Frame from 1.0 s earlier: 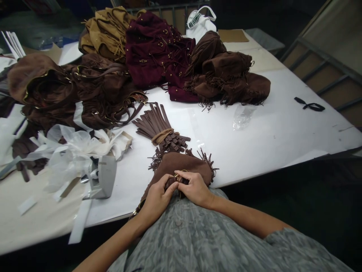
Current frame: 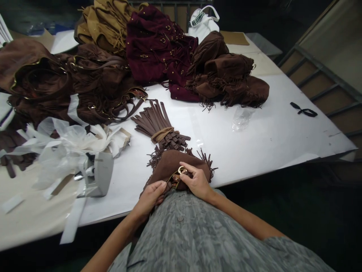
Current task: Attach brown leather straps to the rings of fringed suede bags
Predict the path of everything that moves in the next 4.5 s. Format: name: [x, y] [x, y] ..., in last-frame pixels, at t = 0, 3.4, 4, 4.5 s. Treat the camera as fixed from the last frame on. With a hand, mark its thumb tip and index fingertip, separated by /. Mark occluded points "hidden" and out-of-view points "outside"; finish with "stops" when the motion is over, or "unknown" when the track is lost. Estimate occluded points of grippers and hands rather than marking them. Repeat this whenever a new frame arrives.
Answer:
brown fringed suede bag: [176, 168] [168, 168] [169, 169] [173, 172]
brown leather strap: hidden hidden [104, 194] [120, 212]
right hand: [181, 174]/[180, 162] [186, 161]/[184, 149] [184, 178]/[175, 163] [182, 190]/[172, 176]

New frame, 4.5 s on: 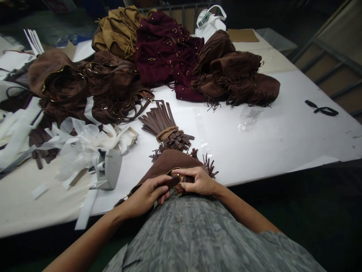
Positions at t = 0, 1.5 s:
brown leather strap: [122, 202] [132, 217]
right hand: [181, 186]/[172, 172] [183, 194]/[167, 182]

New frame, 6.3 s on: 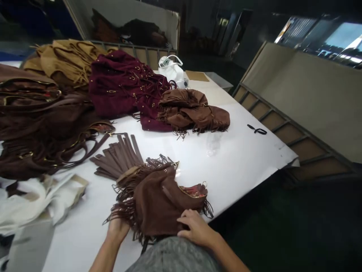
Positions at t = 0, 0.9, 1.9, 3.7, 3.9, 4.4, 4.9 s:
brown fringed suede bag: [161, 200] [159, 218] [157, 240] [181, 217] [181, 232] [191, 237] [179, 221]
right hand: [178, 232]/[177, 220] [199, 187]/[200, 177] [182, 248]/[175, 233] [199, 191]/[198, 185] [221, 195]/[218, 186] outside/[138, 248] [136, 271]/[139, 251]

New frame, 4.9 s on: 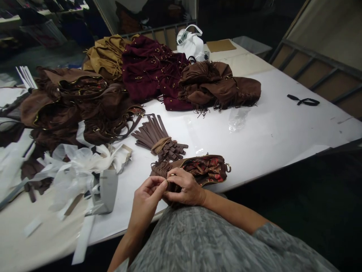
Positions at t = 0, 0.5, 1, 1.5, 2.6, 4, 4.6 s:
brown fringed suede bag: [195, 171] [205, 170] [205, 172] [204, 171] [198, 161] [194, 157] [203, 156]
brown leather strap: hidden hidden hidden hidden hidden [140, 67] [157, 178]
left hand: [168, 182]/[166, 183] [178, 182]/[176, 183] [177, 180]/[175, 187] [177, 180]/[175, 188] [177, 166]/[175, 171] [136, 57]/[140, 61] [177, 159]/[172, 168]
right hand: [164, 195]/[166, 185] [176, 186]/[175, 182] [174, 188]/[173, 178] [173, 188]/[178, 188] [175, 173]/[176, 173] [175, 168]/[177, 170] [183, 177]/[184, 175]

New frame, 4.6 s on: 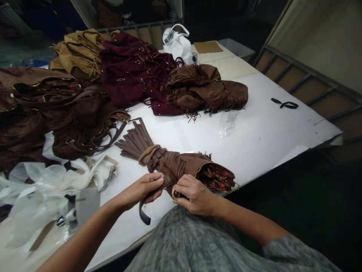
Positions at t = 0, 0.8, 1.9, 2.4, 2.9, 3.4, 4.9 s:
brown fringed suede bag: [195, 172] [192, 185] [188, 191] stops
brown leather strap: [143, 207] [159, 213] [78, 267] [145, 221] [143, 225] outside [114, 269]
left hand: [166, 180]/[161, 191] [172, 216]/[163, 223] [141, 223]/[142, 205] [146, 219]/[144, 230] [146, 218]/[142, 231] [155, 228]/[151, 234] [149, 222]/[140, 233]
right hand: [174, 200]/[176, 197] [167, 222]/[168, 216] [153, 236]/[154, 223] [152, 240]/[152, 227] [154, 242]/[153, 229] [155, 239]/[157, 229] [153, 244]/[153, 231]

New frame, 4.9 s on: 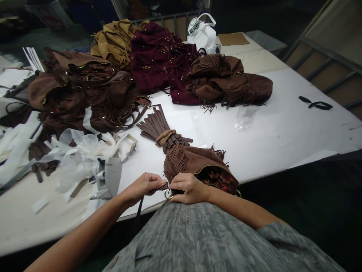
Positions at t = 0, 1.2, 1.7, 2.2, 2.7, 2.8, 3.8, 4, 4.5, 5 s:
brown fringed suede bag: [201, 168] [200, 169] [200, 169] [203, 167] [203, 165] [205, 164] [201, 173] [201, 172] [206, 173] [206, 174]
brown leather strap: [140, 208] [165, 191] [163, 197] [169, 185] [150, 187] [148, 187] [131, 186] [141, 188] [153, 193] [137, 198]
left hand: [168, 182]/[159, 190] [171, 186]/[161, 195] [167, 191]/[163, 201] [168, 182]/[169, 189] [163, 159]/[160, 171] [160, 157]/[160, 168] [158, 142]/[155, 154] [161, 144]/[155, 152] [165, 150]/[161, 159] [156, 155]/[149, 163]
right hand: [168, 202]/[169, 192] [169, 208]/[168, 197] [169, 205]/[168, 194] [170, 184]/[171, 178] [177, 172]/[176, 148] [179, 163]/[177, 141] [175, 164]/[173, 151] [175, 161]/[174, 144] [172, 151]/[173, 149] [168, 161]/[169, 162]

